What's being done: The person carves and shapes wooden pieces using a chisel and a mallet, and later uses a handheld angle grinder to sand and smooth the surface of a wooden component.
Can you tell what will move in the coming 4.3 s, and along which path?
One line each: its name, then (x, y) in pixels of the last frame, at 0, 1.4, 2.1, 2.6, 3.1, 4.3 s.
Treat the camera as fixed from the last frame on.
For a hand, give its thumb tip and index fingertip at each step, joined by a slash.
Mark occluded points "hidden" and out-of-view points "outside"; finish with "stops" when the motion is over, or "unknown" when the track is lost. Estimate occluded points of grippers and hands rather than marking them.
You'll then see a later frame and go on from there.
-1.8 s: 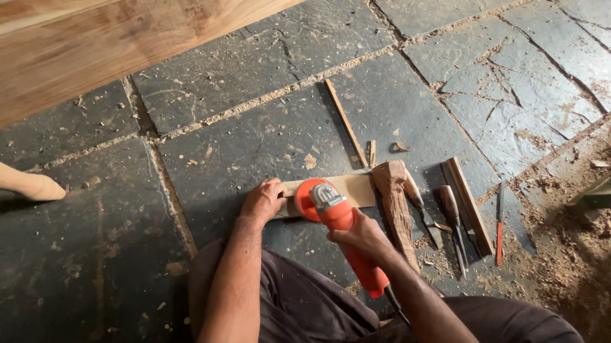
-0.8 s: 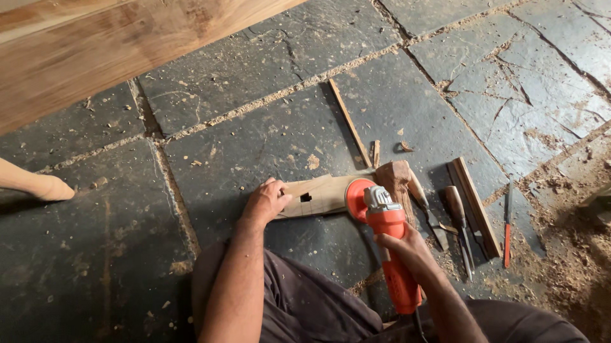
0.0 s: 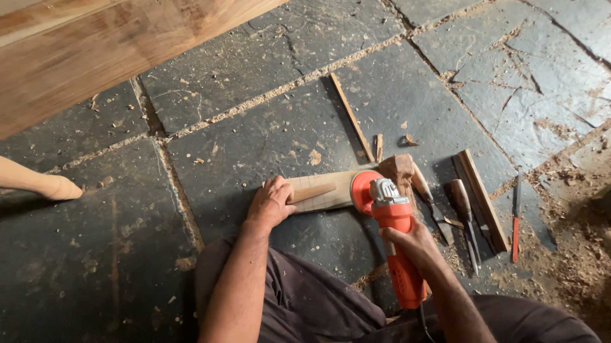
orange angle grinder: (394, 232) (369, 229) (356, 223) (362, 225) (378, 229) (344, 222)
small flat wooden wedge: (310, 192) (307, 189) (300, 191) (303, 191) (310, 190) (295, 193)
right hand: (385, 233)/(392, 225) (357, 237)/(372, 220) (344, 231)/(360, 214) (351, 234)/(366, 218) (367, 235)/(380, 221) (332, 232)/(349, 215)

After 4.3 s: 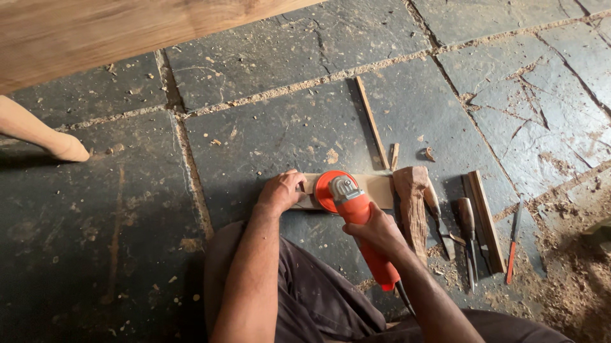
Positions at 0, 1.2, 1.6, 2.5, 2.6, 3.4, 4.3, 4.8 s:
orange angle grinder: (358, 222) (409, 230) (408, 230) (377, 227) (385, 228) (380, 223) (400, 231) (372, 224)
small flat wooden wedge: (308, 188) (328, 190) (324, 198) (324, 184) (328, 184) (325, 184) (333, 184) (321, 185)
left hand: (302, 194)/(302, 182) (326, 197)/(328, 174) (310, 180)/(327, 171) (313, 192)/(309, 184) stops
right hand: (346, 230)/(363, 215) (399, 231)/(407, 221) (399, 232)/(409, 221) (365, 233)/(381, 218) (374, 234)/(389, 220) (369, 228)/(383, 215) (389, 232)/(402, 222) (361, 229)/(376, 213)

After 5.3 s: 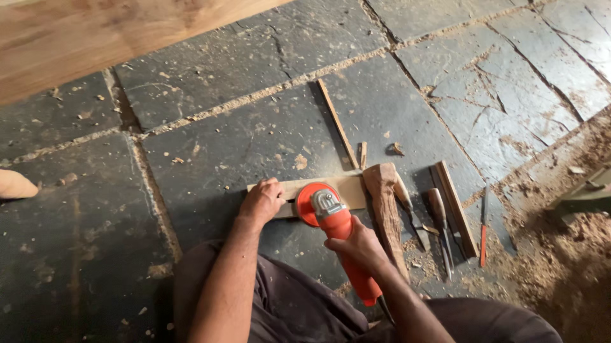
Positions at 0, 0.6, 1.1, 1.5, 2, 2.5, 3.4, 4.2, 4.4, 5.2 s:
orange angle grinder: (340, 236) (348, 237) (387, 241) (484, 275) outside outside outside outside outside (520, 342)
small flat wooden wedge: (290, 192) (296, 191) (305, 190) (300, 190) (300, 190) (300, 190) (300, 190) (318, 196) (313, 190) (284, 177)
left hand: (284, 200)/(280, 194) (284, 200)/(279, 194) (283, 200)/(281, 190) outside (593, 279)/(610, 220) outside (331, 212)/(327, 195) (313, 204)/(312, 189) (306, 197)/(304, 189) (285, 183)/(280, 184)
right hand: (331, 244)/(347, 224) (334, 243)/(352, 225) (374, 242)/(384, 233) (466, 272)/(462, 262) (587, 330)/(565, 310) outside outside (480, 318)/(478, 317) (493, 322)/(487, 321) outside/(517, 337)

